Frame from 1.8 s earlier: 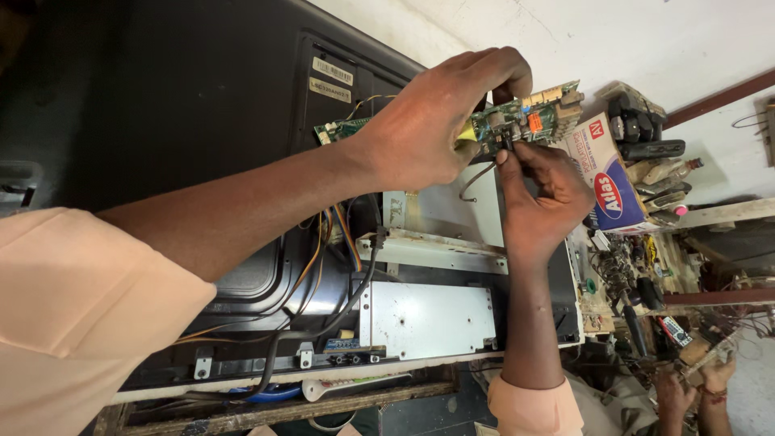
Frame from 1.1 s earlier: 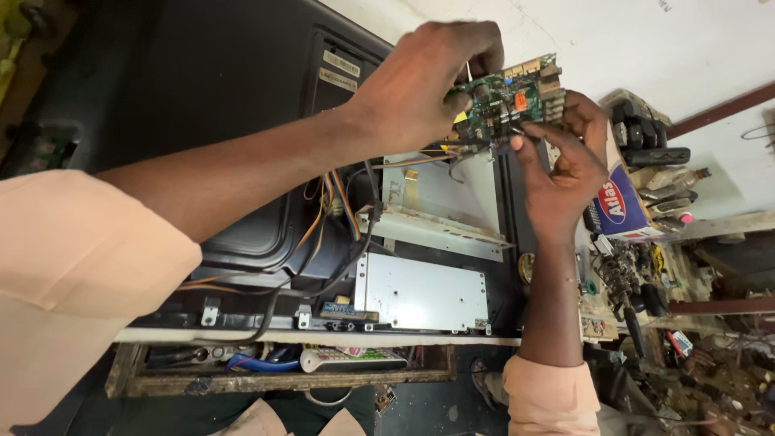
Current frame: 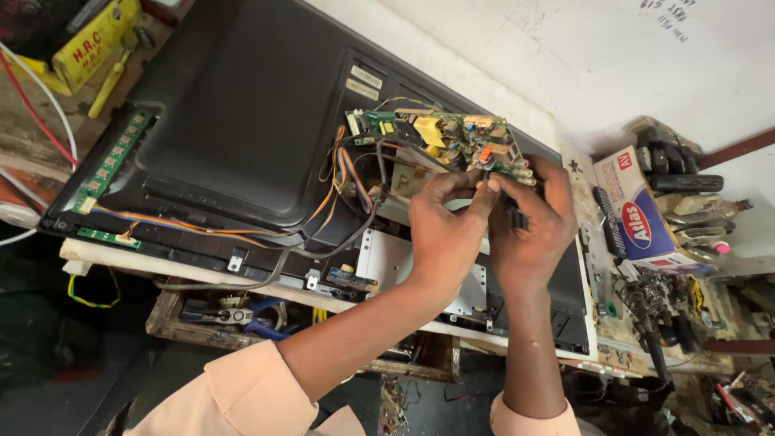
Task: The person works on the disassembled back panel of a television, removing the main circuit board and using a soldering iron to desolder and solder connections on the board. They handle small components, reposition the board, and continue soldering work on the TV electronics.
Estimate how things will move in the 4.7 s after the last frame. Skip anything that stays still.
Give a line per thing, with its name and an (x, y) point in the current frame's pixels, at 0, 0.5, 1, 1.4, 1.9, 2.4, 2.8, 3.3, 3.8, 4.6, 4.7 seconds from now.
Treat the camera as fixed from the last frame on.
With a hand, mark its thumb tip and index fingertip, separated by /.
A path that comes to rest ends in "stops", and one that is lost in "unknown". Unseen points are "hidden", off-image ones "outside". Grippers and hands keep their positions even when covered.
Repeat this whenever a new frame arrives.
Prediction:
left hand: (490, 186)/(482, 186) (474, 178)/(471, 177) (474, 183)/(468, 179) (472, 180)/(466, 178) (471, 177)/(466, 176) (473, 181)/(469, 183) (473, 189)/(466, 191) (471, 190)/(465, 192) (472, 191)/(466, 192) (479, 190)/(470, 190) (479, 191)/(470, 191)
right hand: (493, 192)/(500, 173) (512, 200)/(502, 175) (510, 206)/(507, 196) (513, 196)/(513, 189) (512, 198)/(516, 191) (511, 201)/(518, 193) (508, 211)/(514, 204) (506, 214)/(514, 208) (506, 216)/(514, 210) (515, 217)/(527, 209) (516, 217)/(528, 209)

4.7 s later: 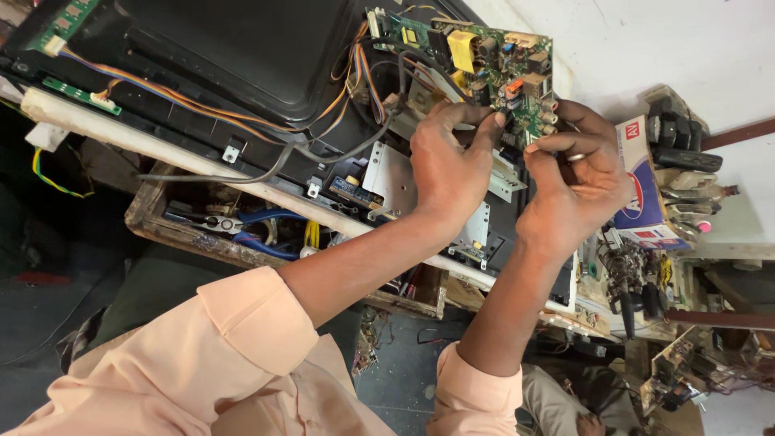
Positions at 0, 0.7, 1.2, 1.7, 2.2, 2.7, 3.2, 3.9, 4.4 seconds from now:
green main circuit board: (501, 74) (500, 74) (502, 76) (515, 81) (516, 79) (533, 69) (524, 77) (465, 108) (458, 134)
left hand: (498, 118)/(487, 119) (498, 114)/(490, 121) (497, 114)/(488, 117) (505, 122)/(500, 114) (512, 121)/(503, 111) (511, 115)/(508, 102) (508, 117)/(504, 106) (461, 148)/(449, 134) (434, 172)/(440, 136)
right hand: (531, 151)/(548, 141) (534, 151)/(548, 140) (531, 153)/(546, 143) (539, 157)/(556, 149) (543, 157)/(560, 147) (559, 143)/(580, 130) (550, 156)/(571, 142) (627, 264)/(635, 254) (618, 336)/(609, 336)

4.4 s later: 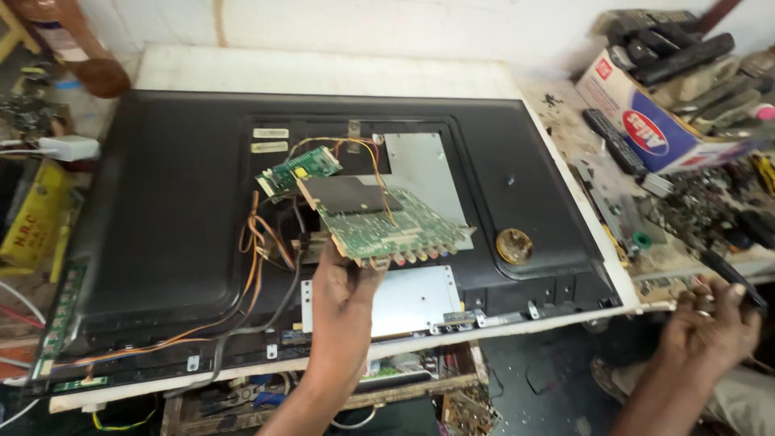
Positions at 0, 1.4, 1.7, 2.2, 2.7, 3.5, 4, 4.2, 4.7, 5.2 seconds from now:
green main circuit board: (381, 220) (382, 220) (379, 218) (383, 207) (383, 212) (382, 210) (383, 208) (382, 209) (382, 209) (372, 208)
black-handled soldering iron: (712, 259) (460, 166) (463, 167) (479, 159) (475, 167) (472, 173) (473, 172) (471, 173) (469, 173) (444, 169)
left hand: (377, 267)/(369, 231) (322, 235)/(330, 229) (340, 244)/(340, 235) (361, 266)/(349, 251) (359, 267)/(349, 257) (358, 269)/(348, 251) (359, 268)/(341, 237) (359, 269)/(339, 234) (358, 266)/(344, 244) (359, 264)/(348, 248)
right hand: (740, 291)/(730, 294) (444, 260)/(459, 207) (444, 253)/(458, 207) (456, 248)/(478, 206) (453, 252)/(474, 211) (453, 254)/(470, 217) (452, 255)/(472, 218) (452, 255)/(472, 218) (453, 255)/(471, 219) (434, 243)/(434, 208)

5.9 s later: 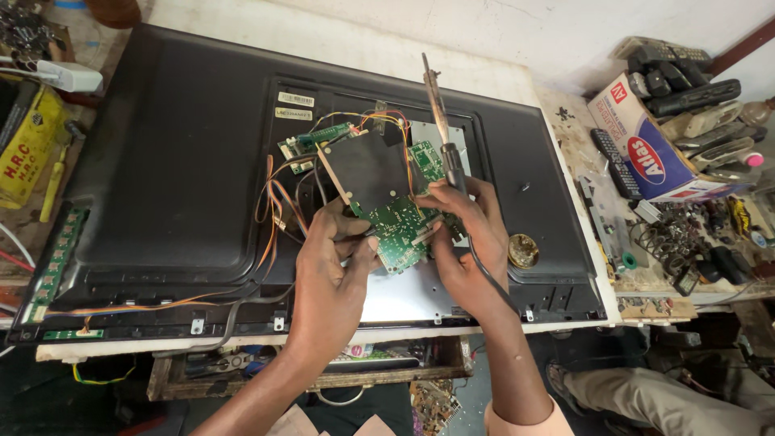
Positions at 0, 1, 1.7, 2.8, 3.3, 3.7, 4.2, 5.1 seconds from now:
green main circuit board: (390, 197) (387, 198) (395, 195) (390, 209) (390, 204) (392, 202) (390, 203) (409, 187)
black-handled soldering iron: (448, 143) (454, 139) (473, 144) (513, 176) (490, 180) (487, 177) (488, 175) (500, 169)
left hand: (371, 242)/(360, 205) (372, 238)/(362, 203) (361, 217)/(361, 211) (333, 225)/(328, 202) (339, 225)/(333, 201) (345, 224)/(341, 210) (347, 227)/(337, 199) (394, 215)/(372, 182)
right hand: (442, 225)/(436, 186) (446, 226)/(449, 183) (446, 243)/(466, 193) (585, 166)/(550, 176) (552, 158)/(528, 168) (547, 153)/(524, 164) (543, 151)/(519, 163) (555, 147)/(531, 158)

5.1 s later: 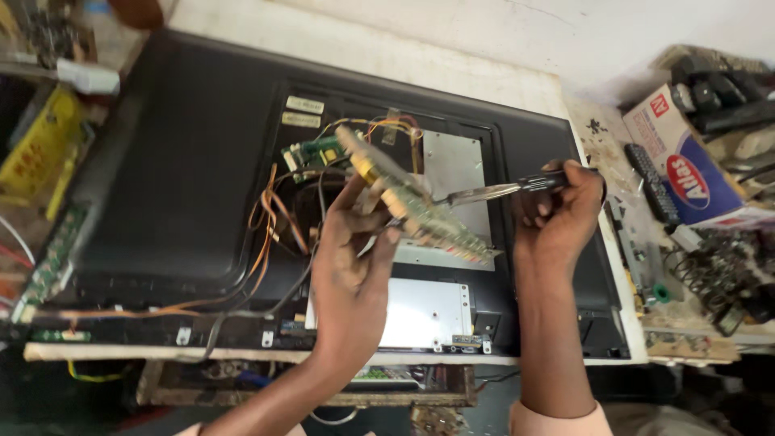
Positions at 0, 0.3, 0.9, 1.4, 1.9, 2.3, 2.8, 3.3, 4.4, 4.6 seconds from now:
green main circuit board: (412, 203) (435, 170) (447, 145) (440, 144) (438, 146) (439, 148) (433, 155) (432, 150) (429, 156) (429, 156)
black-handled soldering iron: (518, 185) (553, 170) (576, 152) (560, 147) (554, 149) (552, 151) (548, 152) stops
left hand: (393, 232)/(373, 196) (425, 219)/(411, 198) (441, 188)/(434, 182) (448, 176)/(435, 177) (450, 178)/(438, 180) (444, 179)/(435, 171) (438, 183)/(429, 176) (438, 175)/(427, 175) (441, 183)/(432, 185) (442, 184)/(431, 186)
right hand: (581, 165)/(553, 175) (612, 157)/(580, 169) (624, 142)/(596, 163) (626, 142)/(593, 147) (619, 145)/(586, 150) (622, 148)/(583, 150) (616, 146)/(581, 154) stops

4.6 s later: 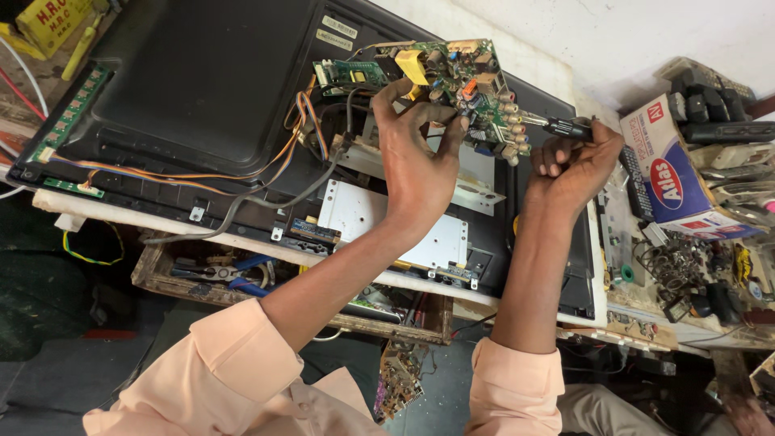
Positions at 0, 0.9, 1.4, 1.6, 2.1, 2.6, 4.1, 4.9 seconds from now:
green main circuit board: (454, 92) (455, 91) (452, 91) (451, 91) (451, 94) (453, 94) (426, 127) (424, 136)
black-handled soldering iron: (549, 124) (553, 124) (551, 125) (551, 126) (550, 126) (549, 126) (610, 278) (600, 278)
left hand: (460, 121)/(449, 122) (467, 118)/(453, 118) (464, 121)/(452, 120) (460, 121)/(450, 121) (459, 123)/(450, 121) (462, 124)/(451, 124) (418, 163)/(392, 173) (412, 164)/(407, 154)
right hand: (617, 129)/(586, 133) (627, 134)/(589, 131) (622, 130)/(587, 133) (621, 131)/(586, 133) (622, 132)/(587, 133) (621, 131)/(584, 132) (685, 299)/(657, 299) (669, 294)/(641, 294)

